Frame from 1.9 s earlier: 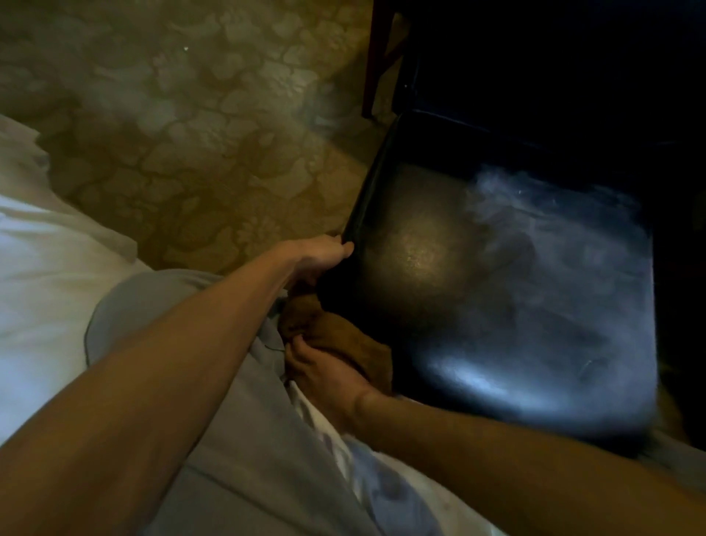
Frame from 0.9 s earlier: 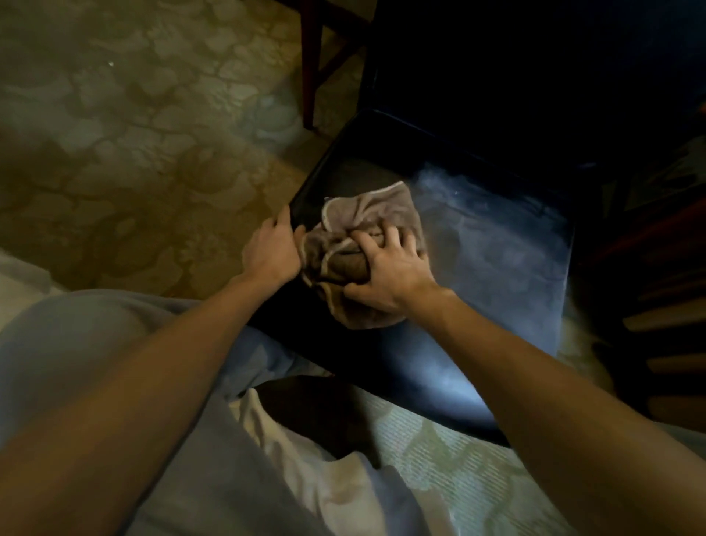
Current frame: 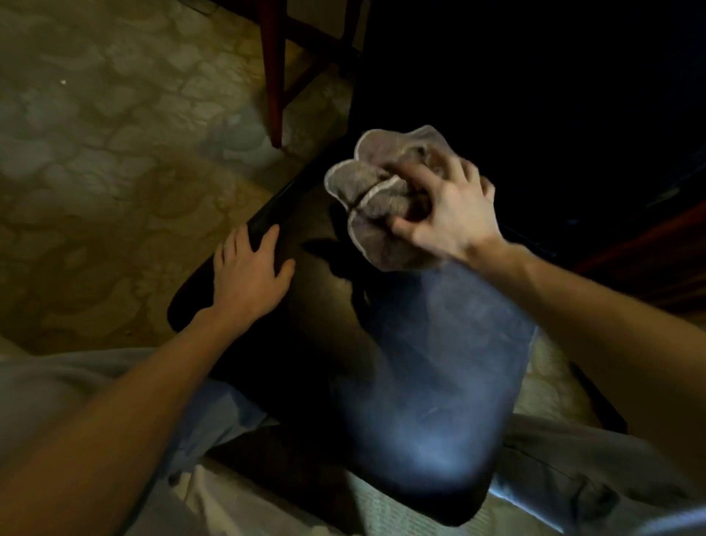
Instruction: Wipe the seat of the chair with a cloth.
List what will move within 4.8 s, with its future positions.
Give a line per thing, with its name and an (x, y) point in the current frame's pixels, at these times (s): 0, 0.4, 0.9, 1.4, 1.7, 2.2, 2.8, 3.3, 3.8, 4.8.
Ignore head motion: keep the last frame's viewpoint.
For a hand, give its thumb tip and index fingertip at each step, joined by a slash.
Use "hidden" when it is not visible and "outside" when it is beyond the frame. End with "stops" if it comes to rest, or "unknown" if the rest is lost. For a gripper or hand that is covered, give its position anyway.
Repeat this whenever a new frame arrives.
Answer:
brown cleaning cloth: (392, 193) (378, 205) (330, 325) (410, 210) (411, 221) (383, 267) (368, 341) (454, 227) (418, 283) (449, 262)
black leather swivel chair: (403, 287) (393, 279) (414, 248) (402, 300) (400, 285) (423, 198) (409, 238) (396, 272) (393, 236) (377, 280)
left hand: (290, 259)/(272, 224) (313, 261)/(279, 215) (283, 261)/(282, 217) (285, 270)/(280, 224) (286, 268)/(282, 222) (285, 264)/(285, 215) (284, 265)/(282, 221) (340, 274)/(328, 234) (334, 266)/(326, 239) (295, 280)/(286, 239)
right hand: (392, 221)/(402, 162) (369, 208)/(390, 168) (329, 348)/(334, 302) (407, 213)/(417, 180) (386, 210)/(415, 162) (373, 274)/(384, 252) (377, 350)/(379, 319) (437, 235)/(465, 191) (410, 292)/(423, 274) (424, 264)/(462, 232)

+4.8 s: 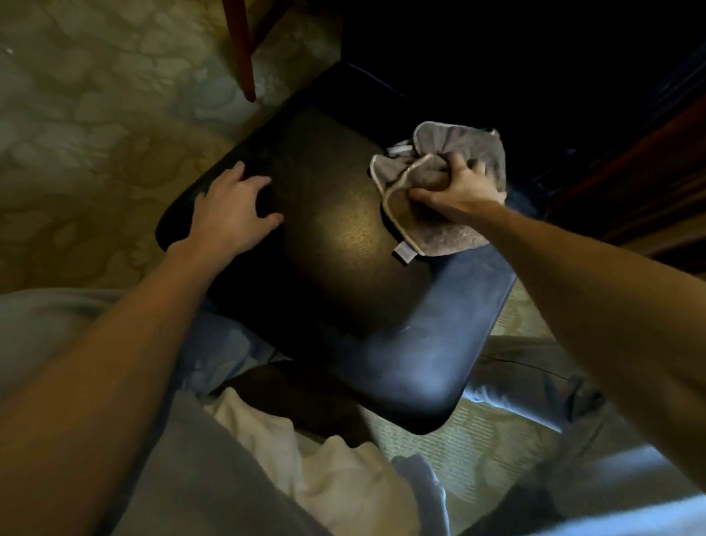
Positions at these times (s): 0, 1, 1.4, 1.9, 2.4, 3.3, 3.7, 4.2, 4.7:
brown cleaning cloth: (436, 186) (327, 266) (377, 396) (306, 340) (328, 288) (375, 410) (378, 245) (352, 418) (304, 352)
black leather swivel chair: (364, 210) (397, 212) (385, 211) (383, 206) (382, 187) (391, 205) (404, 176) (395, 218) (391, 212)
left hand: (281, 216)/(267, 177) (286, 231)/(261, 185) (285, 233)/(261, 185) (283, 232)/(259, 187) (275, 235)/(260, 185) (316, 233)/(293, 196) (334, 254)/(315, 216) (315, 247)/(310, 204) (312, 237)/(305, 207)
right hand: (411, 189)/(447, 153) (317, 318)/(324, 273) (366, 453)/(367, 445) (344, 379)/(318, 369) (360, 319)/(347, 269) (413, 443)/(383, 405) (387, 269)/(394, 215) (369, 461)/(354, 453) (314, 393)/(281, 363)

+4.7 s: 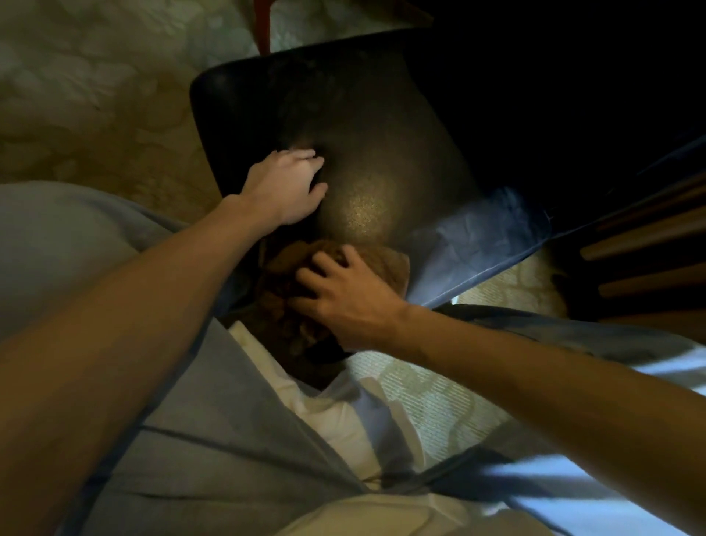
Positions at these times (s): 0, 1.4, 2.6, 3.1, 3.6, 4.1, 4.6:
brown cleaning cloth: (309, 285) (432, 195) (383, 250) (486, 211) (357, 248) (528, 247) (513, 270)
black leather swivel chair: (403, 166) (399, 143) (441, 156) (432, 158) stops
left hand: (325, 182)/(319, 153) (336, 230)/(315, 161) (414, 180)/(410, 168) (422, 190)/(421, 175) (423, 153)/(412, 153) (408, 195)/(406, 189) (423, 183)/(416, 181)
right hand: (316, 323)/(286, 294) (429, 217)/(454, 187) (403, 272)/(403, 225) (464, 250)/(494, 215) (383, 268)/(390, 229) (495, 254)/(553, 239) (510, 275)/(545, 270)

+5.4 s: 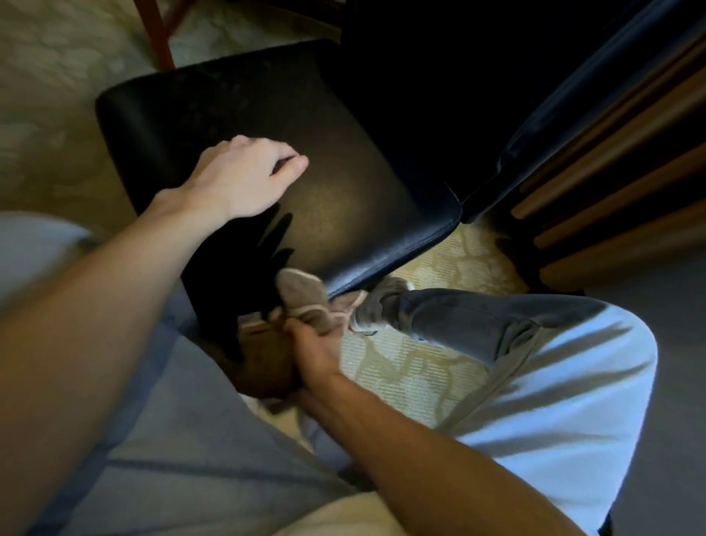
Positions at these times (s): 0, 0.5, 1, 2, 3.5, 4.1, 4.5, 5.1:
brown cleaning cloth: (289, 332) (304, 304) (561, 139) outside (240, 0) (189, 78) (161, 193) (94, 218)
black leather swivel chair: (342, 155) (342, 155) (342, 155) (342, 155) (342, 155) (291, 117) (276, 104) (285, 122)
left hand: (307, 155)/(301, 154) (312, 156)/(307, 156) (337, 172)/(333, 174) (330, 164)/(337, 167) (139, 59)/(118, 26) (124, 75)/(114, 74) (129, 36)/(115, 19) (76, 35)/(67, 20)
right hand: (276, 320)/(310, 311) (274, 302)/(343, 321) (524, 148)/(596, 120) (622, 80)/outside (240, 14)/outside (189, 122)/(200, 92) (184, 202)/(186, 183) (85, 240)/(103, 221)

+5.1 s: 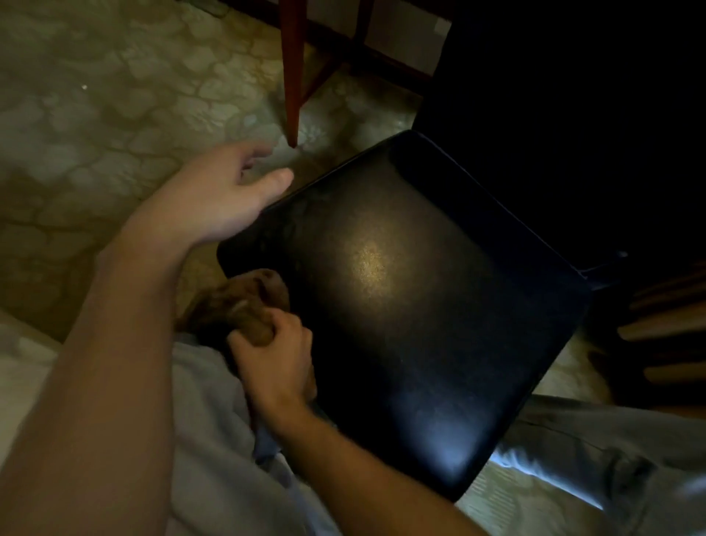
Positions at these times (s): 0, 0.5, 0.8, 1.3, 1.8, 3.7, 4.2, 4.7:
brown cleaning cloth: (240, 313) (377, 288) (442, 304) (479, 265) (337, 292) hidden hidden (375, 119)
black leather swivel chair: (447, 260) (454, 251) (440, 241) (413, 247) (443, 249) (246, 156) stops
left hand: (287, 168)/(275, 144) (259, 191)/(245, 171) (249, 192)/(233, 167) (271, 197)/(256, 173) (289, 192)/(290, 180) unknown
right hand: (230, 335)/(246, 315) (379, 330)/(385, 297) (439, 356)/(453, 320) (478, 299)/(496, 267) (327, 341)/(320, 278) unknown

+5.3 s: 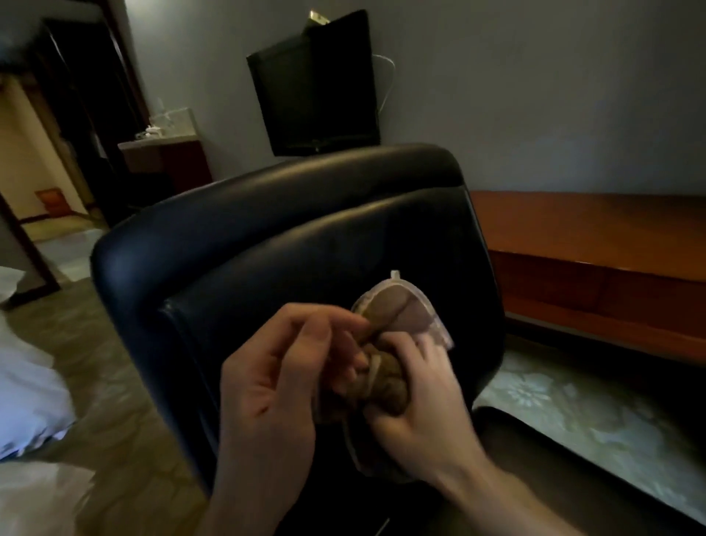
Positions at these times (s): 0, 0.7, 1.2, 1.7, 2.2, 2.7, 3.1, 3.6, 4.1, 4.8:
brown cleaning cloth: (384, 359) (306, 343) (180, 358) (224, 310) (387, 356) (480, 244) (530, 187) (352, 269) (342, 318) (432, 416)
black leather swivel chair: (320, 287) (320, 287) (300, 362) (363, 384) (288, 428) (371, 330) (395, 308) (435, 369) (417, 345) (383, 372)
left hand: (313, 317)/(359, 325) (25, 293)/(17, 251) (80, 113)/(193, 176) (99, 134)/(197, 180) (126, 135)/(208, 168) (332, 160)/(281, 175) (355, 152)/(312, 165) (329, 136)/(307, 161) (316, 145)/(287, 175) (329, 157)/(287, 167)
right hand: (371, 408)/(369, 349) (312, 411)/(288, 331) (168, 475)/(161, 386) (218, 421)/(204, 327) (375, 430)/(379, 351) (471, 270)/(490, 240) (521, 192)/(535, 174) (373, 291)/(366, 260) (325, 387)/(337, 330) (428, 444)/(446, 414)

